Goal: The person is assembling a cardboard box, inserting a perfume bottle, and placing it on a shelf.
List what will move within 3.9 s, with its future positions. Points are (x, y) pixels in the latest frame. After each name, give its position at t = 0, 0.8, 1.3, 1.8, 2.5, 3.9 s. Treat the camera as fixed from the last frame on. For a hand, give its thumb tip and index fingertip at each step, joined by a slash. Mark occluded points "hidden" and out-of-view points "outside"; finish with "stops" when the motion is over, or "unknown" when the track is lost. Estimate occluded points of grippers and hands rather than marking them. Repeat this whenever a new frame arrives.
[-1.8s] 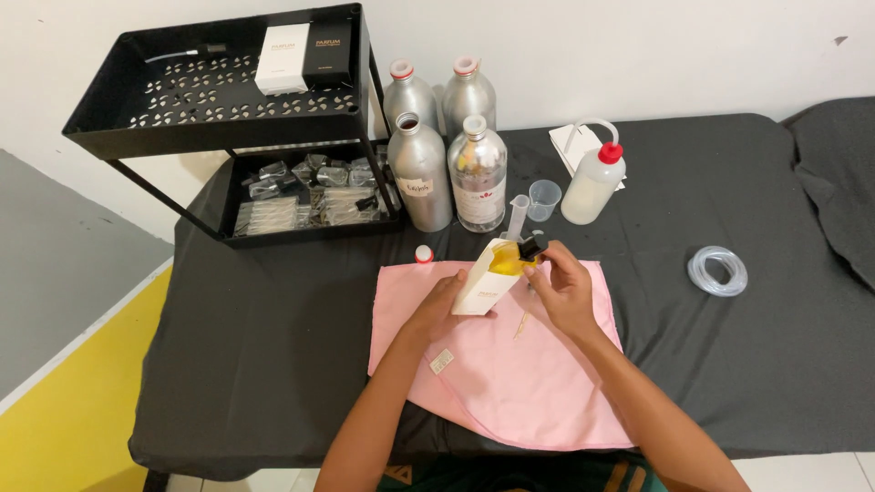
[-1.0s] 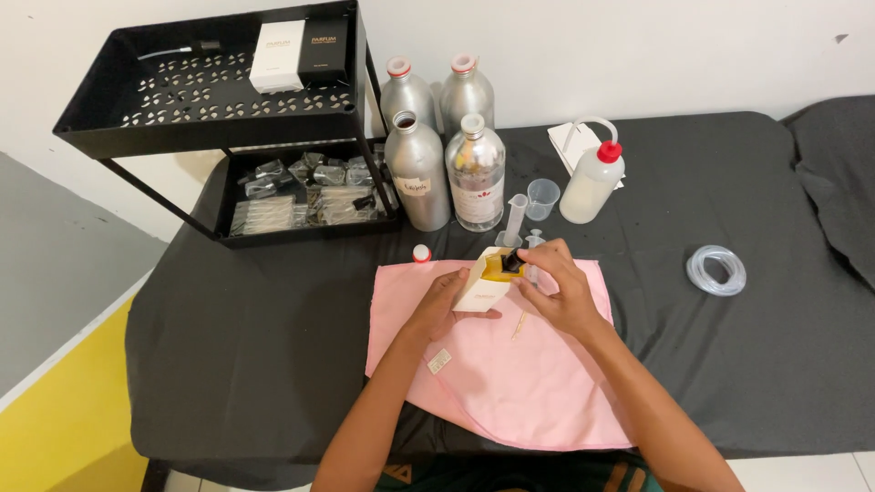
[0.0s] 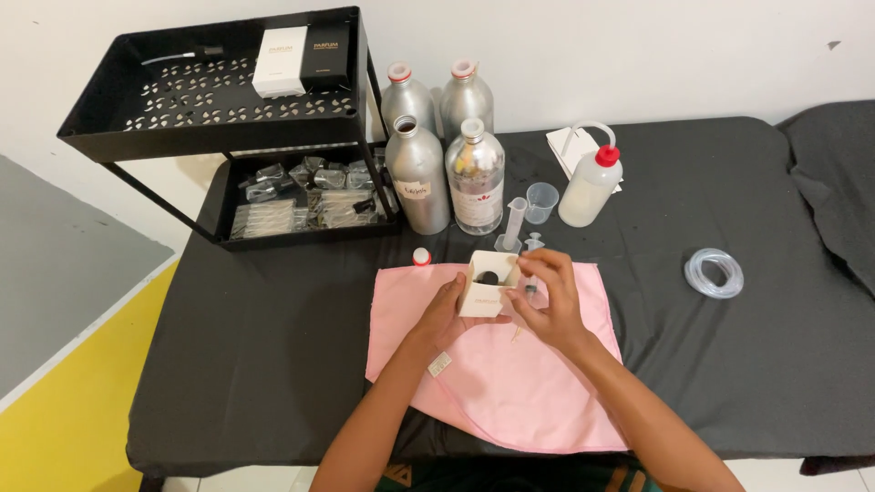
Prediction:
left hand: (465, 265)/(495, 275) (469, 272)/(461, 245) (474, 275)/(464, 248) (473, 274)/(465, 249) (480, 279)/(464, 260) (476, 277)/(476, 262)
right hand: (509, 286)/(519, 258) (490, 292)/(497, 261) (492, 291)/(491, 267) (492, 292)/(492, 272) (497, 285)/(496, 266) (497, 284)/(498, 258)

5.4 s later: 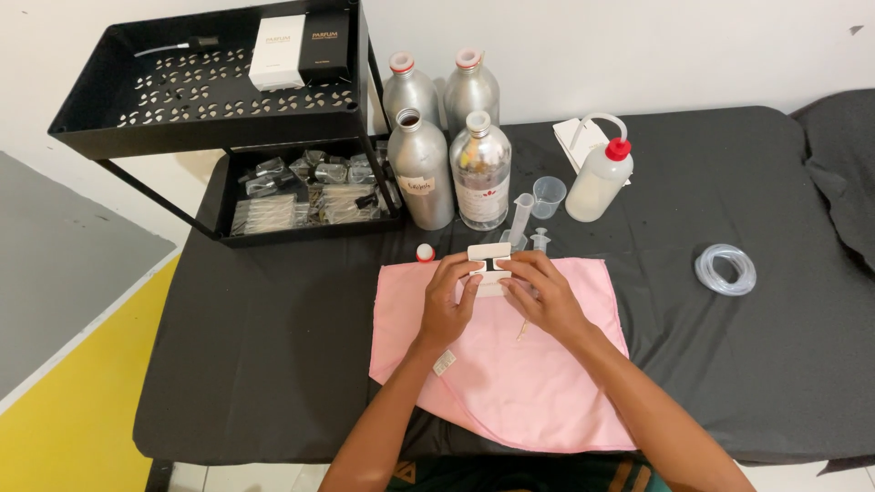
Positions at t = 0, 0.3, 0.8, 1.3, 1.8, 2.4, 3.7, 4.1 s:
left hand: (477, 275)/(483, 265) (476, 275)/(482, 264) (471, 275)/(468, 253) (476, 254)/(472, 233) (483, 245)/(487, 242) (479, 251)/(483, 254) (483, 259)/(475, 244) (482, 258)/(476, 247)
right hand: (504, 282)/(500, 264) (504, 281)/(500, 262) (503, 283)/(514, 240) (499, 284)/(511, 243) (500, 285)/(510, 244) (501, 285)/(506, 245) (502, 285)/(500, 255) (502, 286)/(501, 251)

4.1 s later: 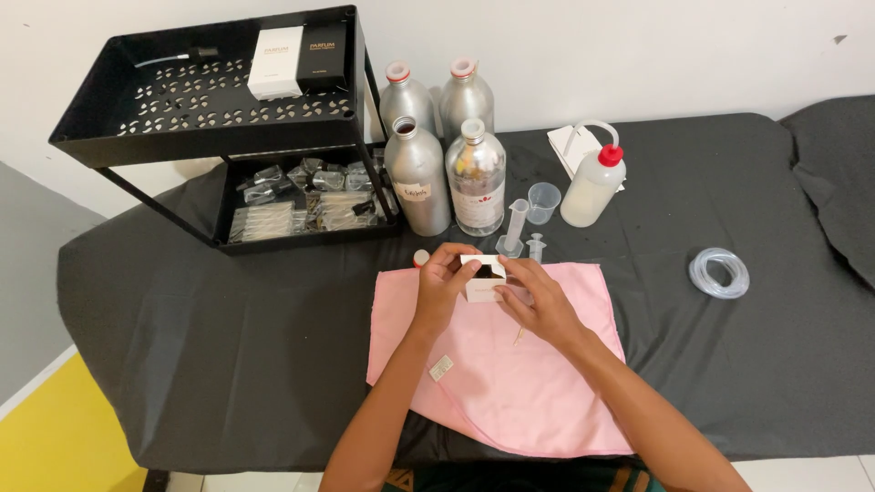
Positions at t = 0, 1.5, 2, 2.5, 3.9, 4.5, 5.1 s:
right hand: (500, 291)/(498, 256) (497, 290)/(498, 255) (496, 291)/(497, 256) (498, 291)/(499, 256) (496, 290)/(494, 271) (494, 289)/(496, 269) (499, 293)/(487, 271)

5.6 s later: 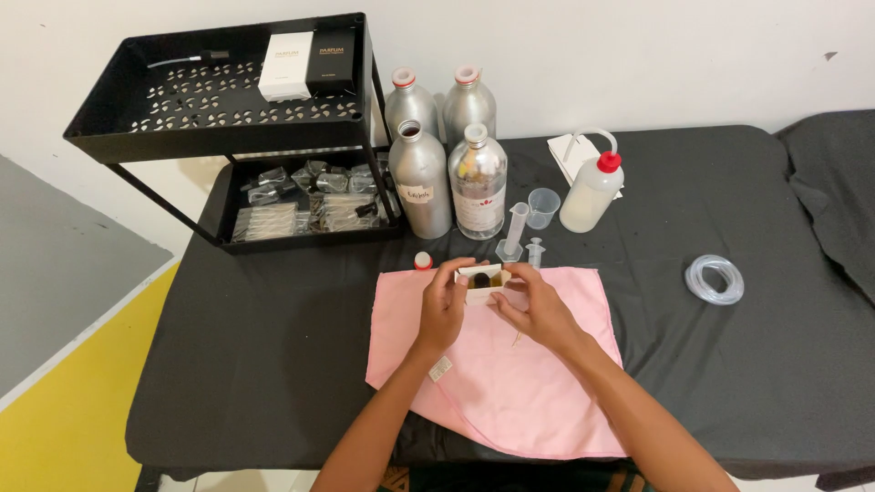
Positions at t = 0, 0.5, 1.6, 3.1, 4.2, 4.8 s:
left hand: (466, 275)/(474, 259) (491, 292)/(477, 273) (488, 287)/(493, 276) (489, 289)/(478, 263) (486, 289)/(476, 260) (475, 281)/(475, 270)

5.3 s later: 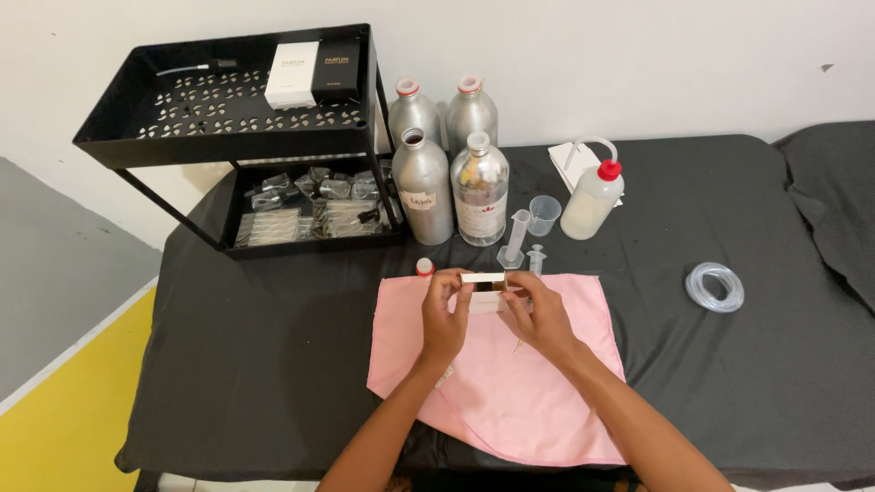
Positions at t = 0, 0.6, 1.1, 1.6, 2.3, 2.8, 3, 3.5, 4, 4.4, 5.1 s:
left hand: (471, 284)/(460, 288) (467, 283)/(458, 280) (472, 291)/(471, 281) (476, 292)/(475, 277) (470, 290)/(473, 275) (466, 291)/(473, 271) (499, 320)/(475, 270) (491, 329)/(472, 267) (499, 325)/(485, 282) (496, 320)/(484, 280) (497, 314)/(486, 286)
right hand: (503, 295)/(508, 277) (502, 298)/(495, 289) (503, 294)/(498, 284) (504, 293)/(498, 280) (501, 294)/(497, 265) (500, 295)/(498, 271) (503, 292)/(500, 273) (490, 305)/(492, 292) (488, 315)/(488, 302) stops

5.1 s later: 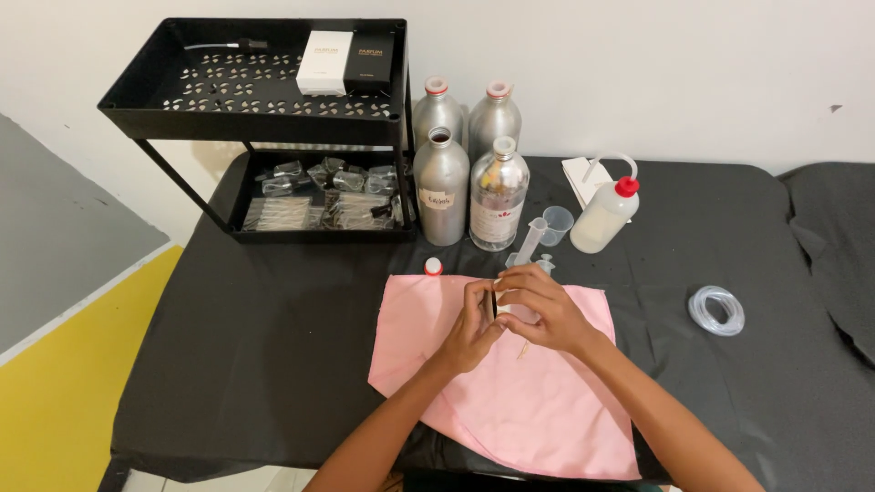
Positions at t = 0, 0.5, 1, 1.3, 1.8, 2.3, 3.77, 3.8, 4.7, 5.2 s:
white cardboard perfume box: (494, 307) (491, 311) (487, 314) (490, 316) (495, 318) (500, 311) (409, 39) (391, 27) (277, 53) (284, 65)
left hand: (507, 319)/(498, 291) (508, 324)/(495, 284) (502, 329)/(490, 281) (505, 330)/(496, 285) (507, 333)/(502, 281) (511, 336)/(505, 279) (507, 312)/(497, 273) (507, 312)/(498, 274) (509, 317)/(506, 289) (510, 316)/(507, 290)
right hand: (497, 314)/(499, 306) (493, 317)/(495, 309) (499, 313)/(491, 311) (500, 322)/(484, 312) (504, 340)/(488, 307) (504, 329)/(504, 287) (424, 12)/outside (404, 1)/outside (280, 23)/(291, 18) (294, 37)/(305, 35)

